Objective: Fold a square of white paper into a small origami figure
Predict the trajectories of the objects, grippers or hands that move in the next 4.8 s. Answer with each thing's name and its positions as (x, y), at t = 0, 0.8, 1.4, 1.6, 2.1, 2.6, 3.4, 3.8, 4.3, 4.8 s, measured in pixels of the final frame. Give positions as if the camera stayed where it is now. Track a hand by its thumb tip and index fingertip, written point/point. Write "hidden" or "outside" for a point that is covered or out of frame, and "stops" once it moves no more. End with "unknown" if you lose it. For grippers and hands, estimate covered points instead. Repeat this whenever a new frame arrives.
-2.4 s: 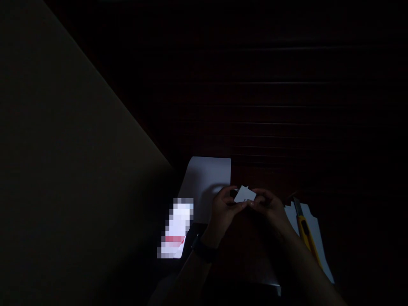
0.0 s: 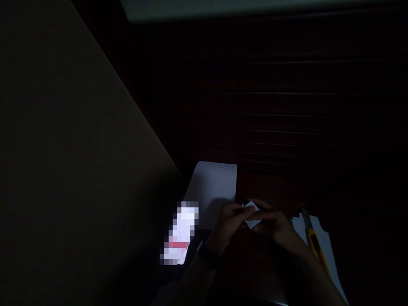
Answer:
small folded white paper: (252, 214) (252, 209) (253, 207) (252, 208) (252, 207) (254, 209) (255, 210) (255, 210) (256, 208) (258, 204)
left hand: (253, 209)/(252, 211) (254, 208)/(250, 211) (249, 204)/(250, 199) (252, 207)/(250, 198) (251, 206)/(250, 197) (250, 212)/(252, 198) (251, 212)/(254, 201) (252, 211)/(252, 202) (249, 203)/(249, 194) (261, 216)/(262, 216)
right hand: (254, 228)/(249, 217) (259, 217)/(257, 214) (262, 214)/(260, 209) (262, 214)/(260, 210) (263, 214)/(261, 208) (261, 216)/(257, 210) (261, 222)/(257, 216) (262, 221)/(257, 214) (262, 217)/(259, 212) (264, 214)/(264, 211)

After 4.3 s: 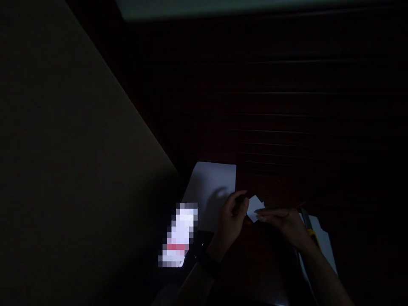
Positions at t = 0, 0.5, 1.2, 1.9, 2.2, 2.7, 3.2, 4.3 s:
left hand: (248, 203)/(248, 195) (260, 217)/(262, 216) (254, 211)/(249, 196) (254, 210)/(248, 196) (253, 210)/(247, 196) (251, 209)/(244, 195) stops
right hand: (262, 217)/(258, 212) (263, 214)/(264, 211) (263, 211)/(264, 211) (260, 210)/(264, 210) (260, 210)/(264, 210) (261, 210)/(265, 207) (262, 209)/(265, 206) (260, 208)/(260, 205)

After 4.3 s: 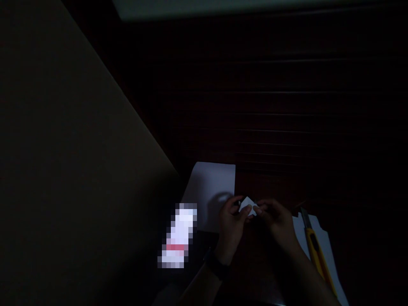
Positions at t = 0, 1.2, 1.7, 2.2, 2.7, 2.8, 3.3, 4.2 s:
small folded white paper: (248, 206) (249, 208) (251, 207) (252, 203) (249, 204) (250, 204) (250, 207) (255, 212)
left hand: (249, 206)/(244, 197) (256, 215)/(247, 198) (258, 215)/(247, 195) (246, 203)/(255, 205) (246, 204)/(251, 217) (247, 205)/(252, 217) (252, 209)/(255, 219) (257, 216)/(256, 224)
right hand: (259, 208)/(259, 204) (259, 209)/(264, 205) (262, 206)/(269, 203) (263, 205)/(267, 202) (256, 210)/(260, 203) (257, 210)/(261, 204) (259, 212)/(262, 204) (261, 217)/(268, 210)

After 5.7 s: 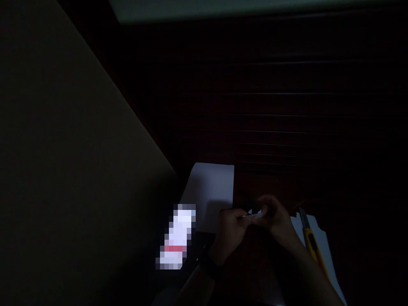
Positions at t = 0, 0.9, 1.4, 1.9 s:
small folded white paper: (254, 213) (252, 211) (247, 205) (253, 200)
left hand: (255, 217)/(253, 224) (258, 221)/(250, 201) (247, 210)/(248, 213) (247, 208)/(248, 203)
right hand: (255, 217)/(259, 201) (259, 220)/(260, 200) (263, 207)/(263, 197) (262, 206)/(259, 202)

